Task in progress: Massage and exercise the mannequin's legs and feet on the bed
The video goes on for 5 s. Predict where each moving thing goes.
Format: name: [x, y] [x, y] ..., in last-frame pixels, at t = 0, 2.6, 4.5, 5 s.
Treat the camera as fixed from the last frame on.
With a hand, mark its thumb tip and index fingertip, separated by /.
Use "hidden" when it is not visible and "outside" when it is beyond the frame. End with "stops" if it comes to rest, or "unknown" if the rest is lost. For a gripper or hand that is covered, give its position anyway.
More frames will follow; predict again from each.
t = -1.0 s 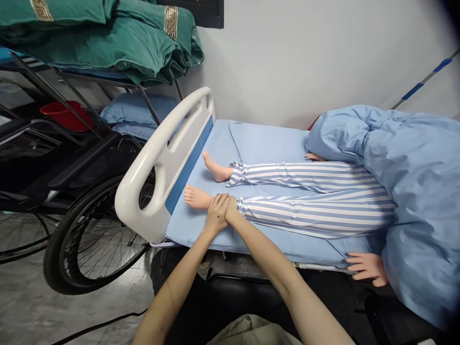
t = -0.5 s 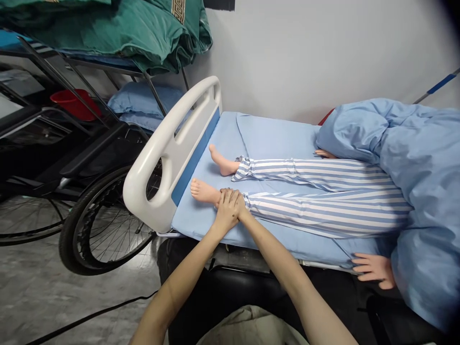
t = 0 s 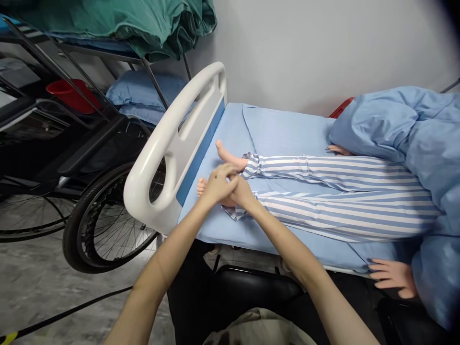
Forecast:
left hand: [232, 177]/[240, 170] [226, 151]/[223, 151] unknown
right hand: [222, 183]/[221, 178] [218, 161]/[221, 157] [217, 159]/[217, 153] [218, 167]/[223, 155]

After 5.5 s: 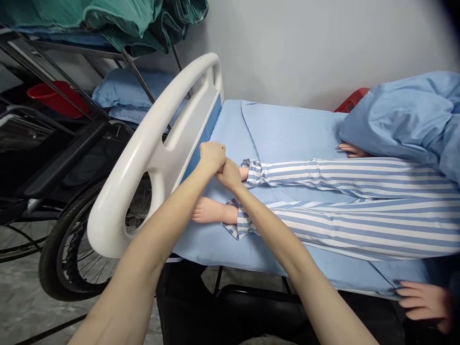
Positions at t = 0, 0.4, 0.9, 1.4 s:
mannequin's left foot and lower leg: [211, 211] [211, 211] [205, 213] [204, 218]
left hand: [225, 155]/[223, 153] [211, 172]/[211, 165] [201, 195]/[197, 195] [195, 201]/[199, 191]
right hand: [217, 170]/[217, 163] [215, 196]/[214, 182] [208, 198]/[199, 197] [209, 202]/[205, 193]

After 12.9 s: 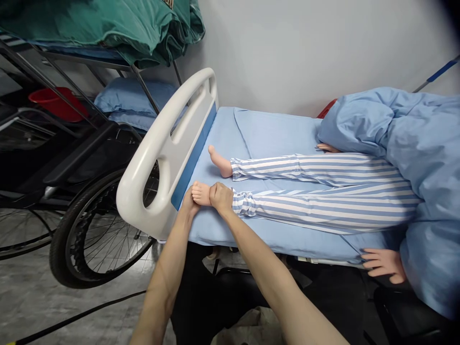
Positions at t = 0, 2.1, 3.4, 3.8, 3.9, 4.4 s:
left hand: [200, 178]/[204, 185] [208, 189]/[207, 194] unknown
right hand: [216, 186]/[215, 192] [216, 185]/[213, 189] [214, 193]/[212, 191] [226, 199]/[227, 192] [225, 203]/[228, 194] [215, 203]/[221, 190]

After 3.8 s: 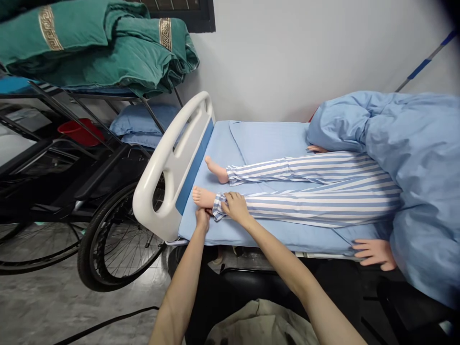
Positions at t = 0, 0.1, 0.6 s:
right hand: [222, 202]/[224, 196] [222, 206]/[224, 197] [213, 206]/[218, 195]

